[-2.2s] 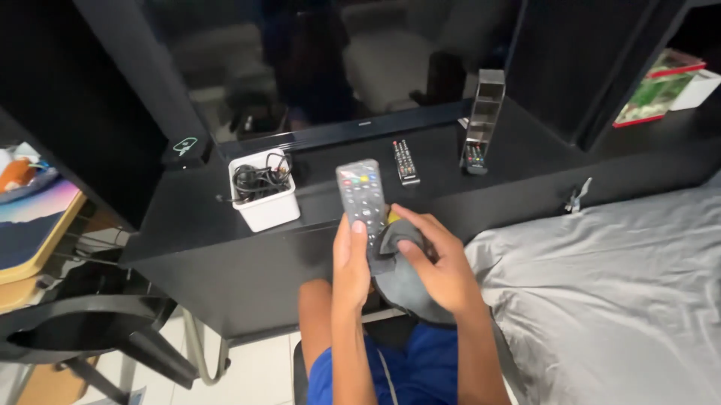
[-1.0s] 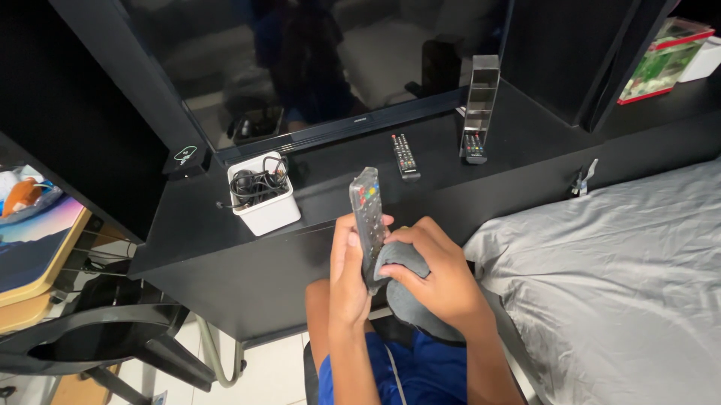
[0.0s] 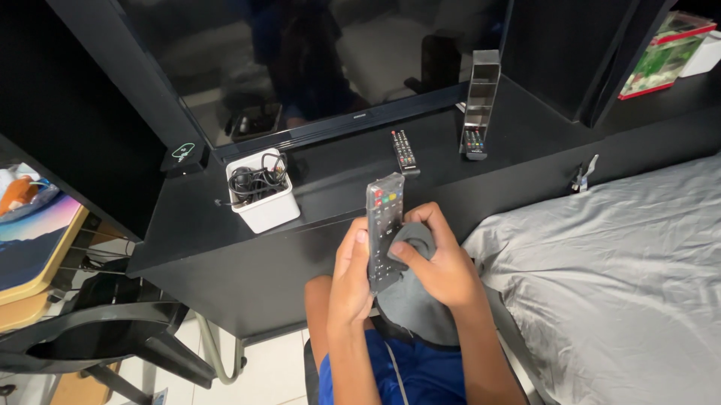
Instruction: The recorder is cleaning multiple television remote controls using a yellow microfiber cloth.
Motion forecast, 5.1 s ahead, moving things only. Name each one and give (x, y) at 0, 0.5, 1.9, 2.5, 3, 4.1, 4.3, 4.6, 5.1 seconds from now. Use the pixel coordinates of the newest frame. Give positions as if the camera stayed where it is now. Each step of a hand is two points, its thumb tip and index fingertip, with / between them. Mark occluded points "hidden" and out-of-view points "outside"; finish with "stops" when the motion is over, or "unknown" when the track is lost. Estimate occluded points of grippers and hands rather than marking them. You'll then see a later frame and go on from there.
plastic-wrapped remote control: (384, 232) (389, 230) (390, 230) (394, 233) (398, 237) (417, 252) (420, 260) (424, 256) (369, 232)
gray and yellow microfiber cloth: (412, 290) (408, 293) (415, 293) (421, 293) (424, 296) (434, 296) (439, 300) (433, 301) (395, 310)
left hand: (361, 231)/(386, 226) (365, 232)/(394, 228) (383, 254)/(391, 213) (386, 254)/(397, 225) (393, 251)/(400, 226) (396, 290)/(414, 220) (411, 295)/(429, 225) (411, 271)/(430, 231) (330, 244)/(355, 202)
right hand: (394, 247)/(408, 226) (384, 257)/(414, 227) (401, 249)/(415, 220) (407, 252)/(423, 224) (409, 257)/(424, 227) (416, 236)/(431, 223) (455, 217)/(447, 240) (468, 211)/(442, 224) (361, 281)/(405, 193)

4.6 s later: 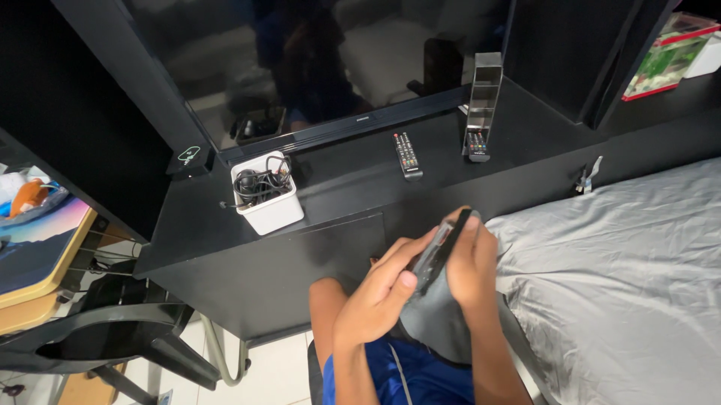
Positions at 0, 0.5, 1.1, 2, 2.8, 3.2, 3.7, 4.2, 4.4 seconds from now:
plastic-wrapped remote control: (428, 259) (373, 235) (337, 236) (341, 243) (336, 247) stops
gray and yellow microfiber cloth: (437, 304) (399, 313) (390, 327) (402, 325) (383, 321) (388, 328) (389, 328) (384, 320) (386, 322)
left hand: (415, 274)/(433, 234) (334, 247)/(359, 205) (310, 242)/(319, 206) (308, 242)/(327, 206) (309, 255)/(330, 220) (306, 255)/(330, 221) (307, 252)/(326, 218) (305, 246)/(326, 218) (309, 246)/(332, 222)
right hand: (471, 214)/(446, 227) (365, 284)/(408, 196) (345, 302)/(355, 226) (380, 286)/(361, 251) (367, 258)/(359, 247) (374, 252)/(356, 253) (376, 250)/(356, 256) (363, 263)/(355, 250) (363, 264)/(355, 250)

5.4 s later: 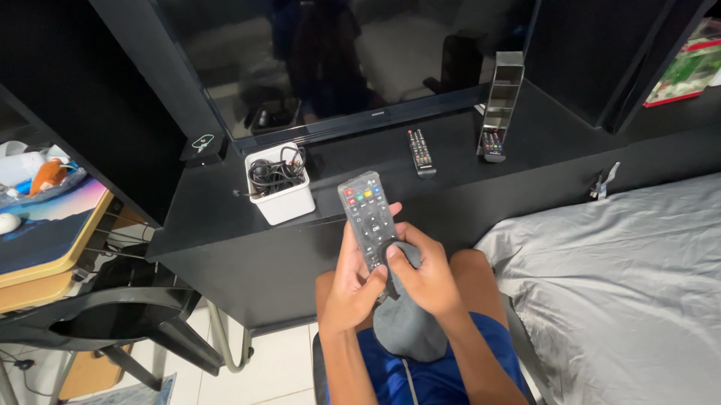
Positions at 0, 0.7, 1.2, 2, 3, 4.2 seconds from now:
plastic-wrapped remote control: (375, 232) (374, 223) (376, 223) (388, 236) (393, 235) (381, 238)
gray and yellow microfiber cloth: (406, 314) (400, 306) (400, 306) (423, 304) (420, 316) (419, 311)
left hand: (384, 268)/(371, 202) (387, 262)/(354, 195) (360, 229)/(361, 193) (364, 244)/(373, 207) (368, 239)/(384, 200) (402, 249)/(370, 214)
right hand: (389, 247)/(384, 240) (386, 263)/(379, 232) (397, 237)/(405, 223) (416, 253)/(424, 238) (422, 247)/(430, 230) (415, 253)/(417, 240)

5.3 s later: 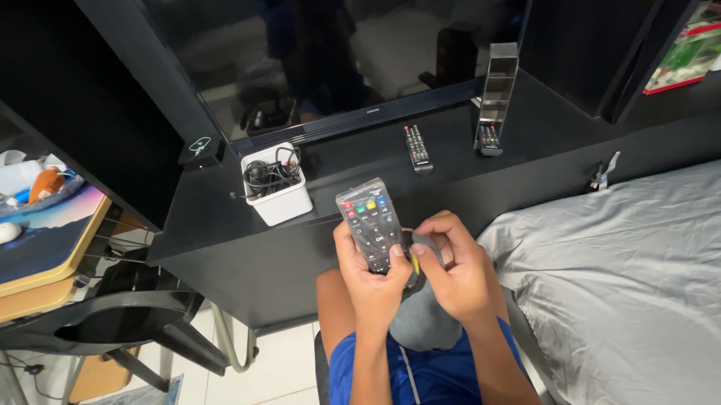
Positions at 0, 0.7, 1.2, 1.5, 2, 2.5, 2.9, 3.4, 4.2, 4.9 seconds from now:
plastic-wrapped remote control: (379, 236) (378, 236) (377, 237) (393, 239) (386, 232) (430, 246) (389, 234) (403, 241) (406, 267) (381, 274)
gray and yellow microfiber cloth: (424, 306) (423, 306) (426, 307) (430, 303) (439, 305) (446, 291) (429, 308) (422, 297) (432, 306) (419, 296)
left hand: (401, 248)/(368, 218) (401, 249)/(369, 218) (401, 253)/(368, 219) (417, 253)/(386, 217) (405, 263)/(373, 209) (437, 261)/(431, 216) (352, 231)/(376, 200) (387, 234)/(404, 216) (384, 241)/(392, 195) (369, 235)/(395, 218)
right hand: (415, 248)/(419, 234) (414, 248)/(419, 235) (416, 249)/(421, 235) (427, 248)/(432, 234) (413, 267)/(404, 253) (447, 219)/(450, 209) (398, 266)/(390, 252) (413, 247)/(408, 233) (408, 232)/(410, 220) (394, 221)/(395, 216)

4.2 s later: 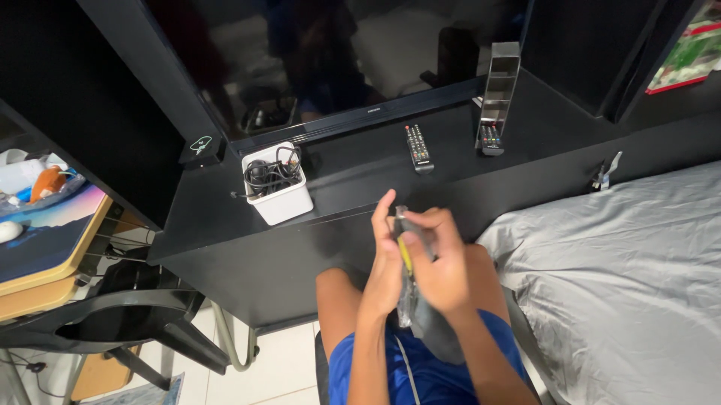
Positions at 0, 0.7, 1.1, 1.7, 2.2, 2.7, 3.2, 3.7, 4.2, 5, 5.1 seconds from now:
plastic-wrapped remote control: (404, 268) (380, 274) (385, 269) (376, 261) (375, 259) (390, 268) (386, 240) (474, 190) (487, 143) (487, 117) (489, 115)
gray and yellow microfiber cloth: (430, 306) (417, 296) (408, 343) (398, 350) (385, 323) (420, 280) (412, 331) (463, 285) (469, 223) (478, 194) (479, 194)
left hand: (382, 242)/(391, 195) (368, 235)/(394, 218) (369, 228)/(404, 202) (356, 219)/(378, 197) (355, 218)/(379, 197) (373, 225)/(400, 209) (363, 204)/(369, 186) (464, 184)/(448, 163) (478, 173)/(474, 155) (475, 140)/(474, 130) (474, 139)/(472, 127)
right hand: (407, 232)/(409, 220) (392, 221)/(393, 216) (384, 278)/(381, 270) (378, 313)/(370, 303) (381, 292)/(381, 290) (395, 214)/(394, 210) (405, 298)/(410, 279) (490, 213)/(481, 219) (495, 157)/(487, 165) (495, 135)/(483, 133) (496, 135)/(485, 135)

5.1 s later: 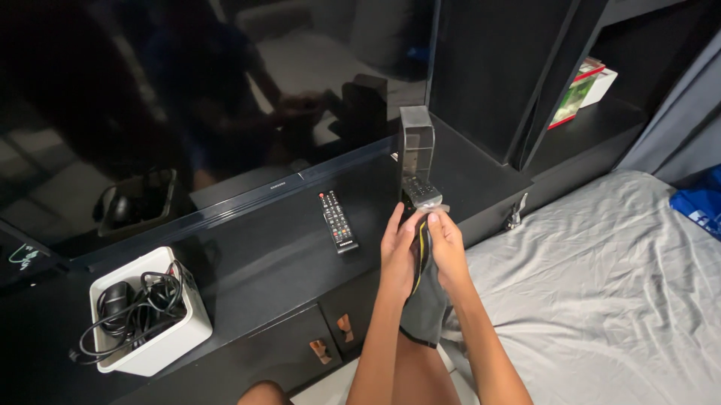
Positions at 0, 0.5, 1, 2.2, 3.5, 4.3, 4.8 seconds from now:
gray and yellow microfiber cloth: (424, 287) (425, 292) (429, 297) (367, 323) outside outside outside
black Samsung remote control: (337, 222) (337, 222) (337, 222) (338, 299) outside outside outside
left hand: (410, 225)/(402, 204) (421, 229)/(417, 206) (373, 226)/(350, 203) (335, 345)/(319, 306) outside outside outside
right hand: (432, 215)/(419, 213) (420, 218)/(428, 198) (439, 243)/(450, 215) (375, 261)/(382, 244) outside outside outside

